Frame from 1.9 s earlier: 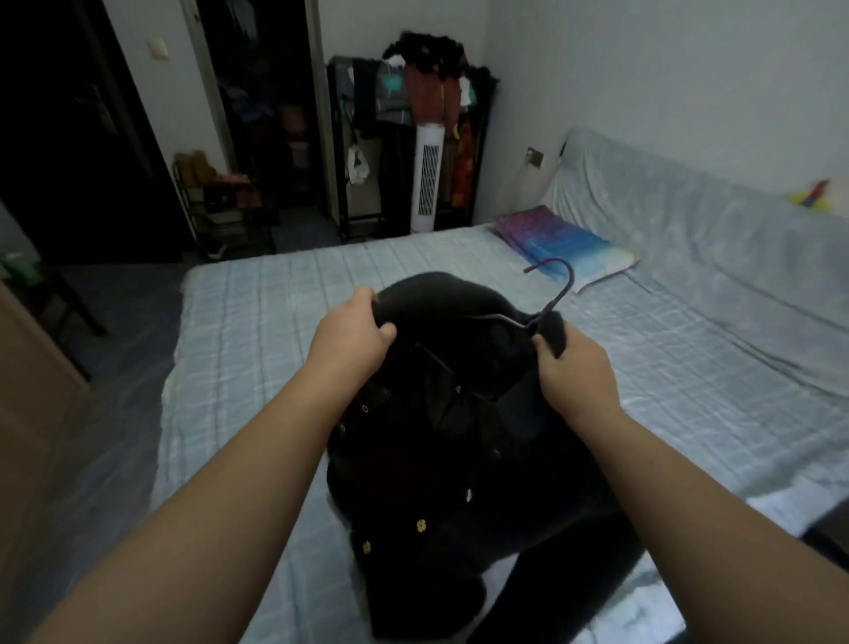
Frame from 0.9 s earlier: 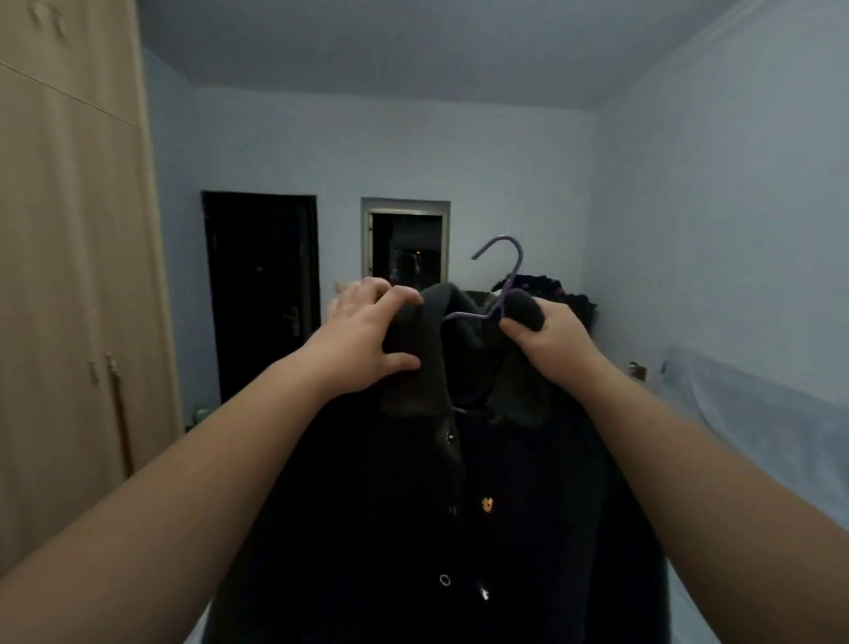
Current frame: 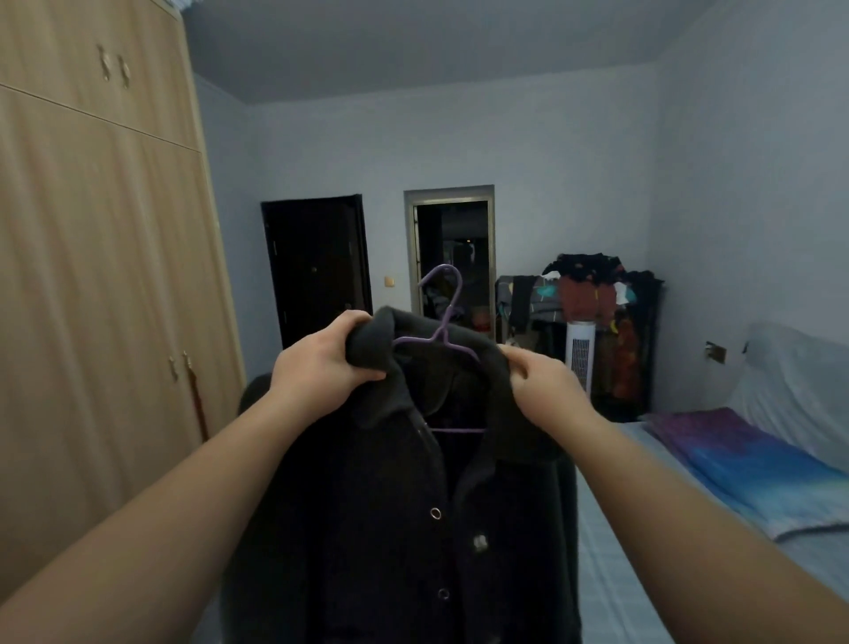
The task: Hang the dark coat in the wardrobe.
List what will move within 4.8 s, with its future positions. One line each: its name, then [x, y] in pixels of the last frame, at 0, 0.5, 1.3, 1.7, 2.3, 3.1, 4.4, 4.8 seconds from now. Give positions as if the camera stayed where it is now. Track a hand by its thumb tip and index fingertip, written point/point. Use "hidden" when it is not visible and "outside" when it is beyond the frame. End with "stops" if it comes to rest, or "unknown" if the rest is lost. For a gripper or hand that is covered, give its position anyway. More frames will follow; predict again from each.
dark buttoned coat: [418, 511] [393, 528] [340, 496] [89, 585] hidden hidden hidden hidden
purple clothes hanger: [440, 335] [408, 351] [299, 263] outside hidden hidden hidden hidden
left hand: [388, 364]/[374, 314] [341, 393]/[340, 335] [239, 323]/[232, 277] outside unknown
right hand: [509, 359]/[491, 344] [466, 427]/[450, 370] [336, 304]/[339, 264] [107, 347]/[100, 298] unknown

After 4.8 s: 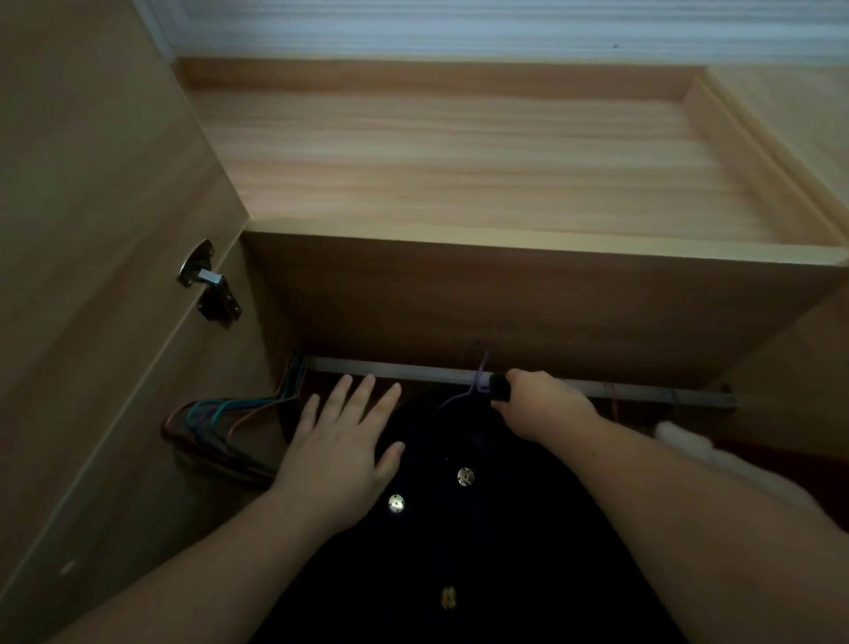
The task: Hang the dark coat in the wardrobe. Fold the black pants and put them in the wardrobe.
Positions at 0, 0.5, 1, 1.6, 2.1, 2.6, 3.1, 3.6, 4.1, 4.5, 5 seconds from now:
dark buttoned coat: [471, 538] [450, 532] [460, 557] outside outside outside outside outside hidden hidden hidden
purple clothes hanger: [476, 382] [459, 394] [463, 407] [464, 414] hidden hidden hidden hidden hidden hidden hidden
left hand: [404, 433]/[397, 373] [396, 454]/[395, 401] [405, 461]/[406, 407] [424, 548]/[418, 476] outside unknown
right hand: [491, 401]/[504, 397] [471, 414]/[482, 414] [469, 432]/[491, 426] [456, 488]/[466, 436] outside unknown

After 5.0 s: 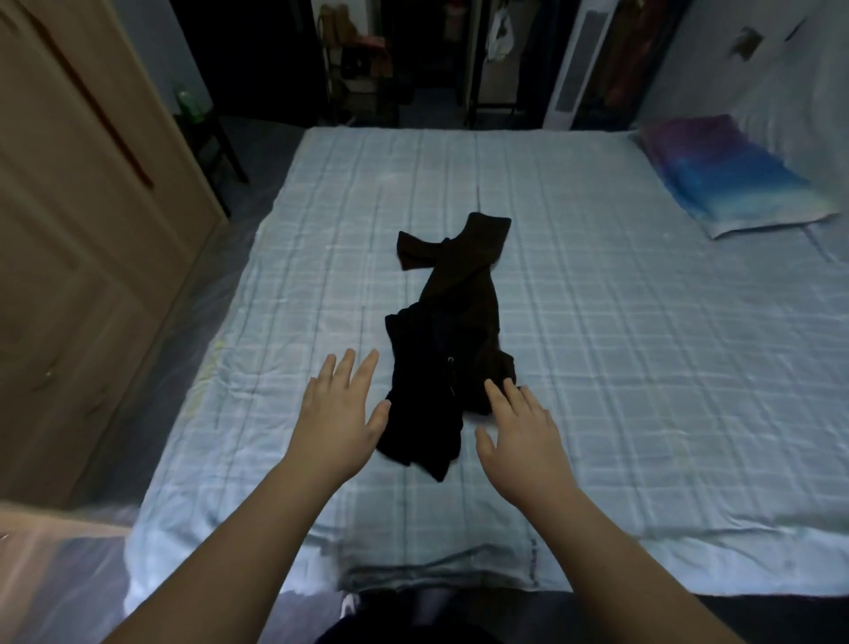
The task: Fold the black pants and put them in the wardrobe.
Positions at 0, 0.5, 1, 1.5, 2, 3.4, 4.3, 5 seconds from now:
black pants: [422, 388] [422, 388] [422, 388] [432, 364] [436, 346] [480, 187] [470, 181] outside
left hand: [386, 395]/[369, 346] [398, 373]/[389, 340] [443, 371]/[431, 344] [439, 379]/[428, 349] [421, 361]/[413, 320] [416, 150]/[416, 133] [399, 62]/[382, 62] outside
right hand: [479, 423]/[493, 375] [461, 402]/[474, 370] [476, 351]/[470, 327] [479, 346]/[467, 332] [468, 318]/[456, 312] [572, 17]/[576, 6] [603, 70]/[596, 68] outside

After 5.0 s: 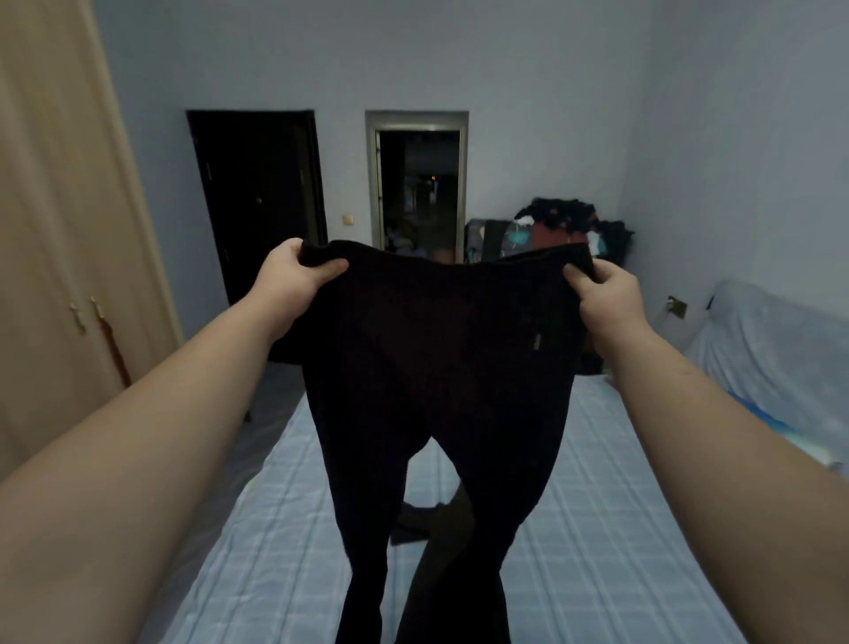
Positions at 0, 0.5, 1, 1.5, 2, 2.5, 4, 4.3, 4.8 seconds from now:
black pants: [438, 398] [418, 427] [427, 496] [424, 510] [427, 515] [429, 519] [405, 557] [399, 553] [416, 533]
left hand: [348, 258]/[336, 254] [321, 237]/[315, 223] [313, 272]/[319, 266] [273, 298]/[300, 320] [290, 372]/[307, 377] [361, 411]/[369, 416] [382, 453]/[395, 432] [366, 446]/[383, 418] [383, 384]/[392, 369]
right hand: [563, 265]/[556, 270] [565, 251]/[570, 244] [603, 279]/[590, 272] [614, 286]/[588, 293] [559, 370]/[536, 361] [497, 420]/[489, 421] [467, 466]/[434, 446] [459, 454]/[462, 446] [475, 427]/[469, 394]

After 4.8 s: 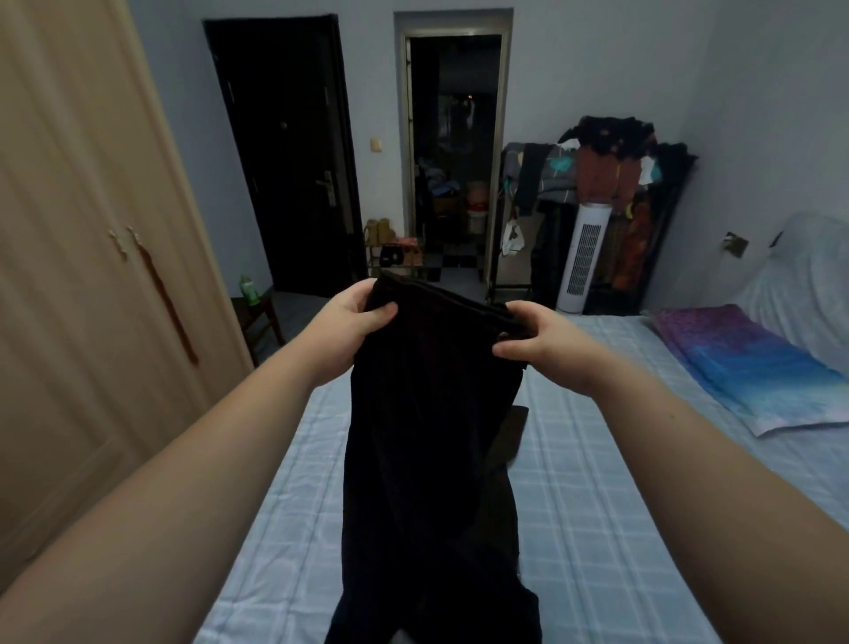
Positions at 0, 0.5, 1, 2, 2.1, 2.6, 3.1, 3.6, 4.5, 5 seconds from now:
black pants: [424, 451] [453, 438] [321, 591] outside [144, 617] [284, 419] [278, 486] [294, 474] [309, 510] [322, 543]
left hand: [396, 308]/[406, 293] [374, 236]/[381, 216] outside/[35, 91] outside [8, 324]/[31, 304] [245, 308]/[246, 297] [247, 422]/[249, 412] [262, 411]/[265, 396] [266, 460]/[281, 451] [280, 603]/[271, 600]
right hand: [490, 356]/[486, 322] [513, 236]/[514, 219] [467, 212]/[463, 116] [150, 339]/[156, 319] [220, 318]/[218, 305] [321, 306]/[321, 292] [328, 420]/[330, 400] [337, 409]/[339, 392] [356, 466]/[344, 448] [349, 587]/[374, 576]

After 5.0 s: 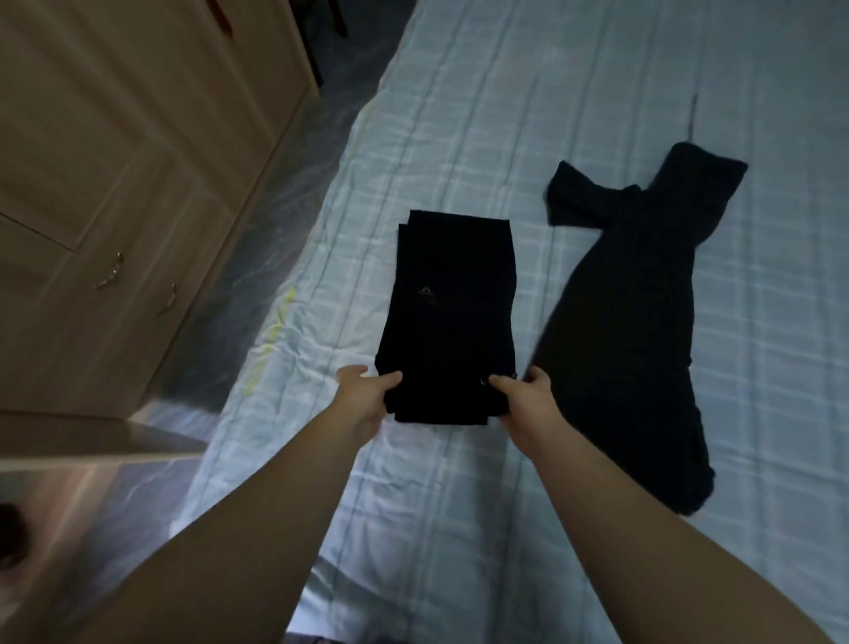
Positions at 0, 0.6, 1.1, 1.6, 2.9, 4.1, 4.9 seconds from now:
black pants: [448, 319] [457, 247] [448, 313] [450, 320] [422, 447] [453, 365] [446, 364]
left hand: [401, 379]/[386, 370] [402, 102]/[416, 86] [402, 367]/[408, 369] [404, 398]/[399, 403] [366, 547]/[373, 543] [422, 339]/[431, 316] [400, 335]/[378, 320]
right hand: [488, 379]/[514, 366] [535, 115]/[534, 94] [479, 373]/[482, 369] [485, 401]/[493, 396] [438, 555]/[448, 548] [506, 332]/[510, 313] [483, 362]/[505, 336]

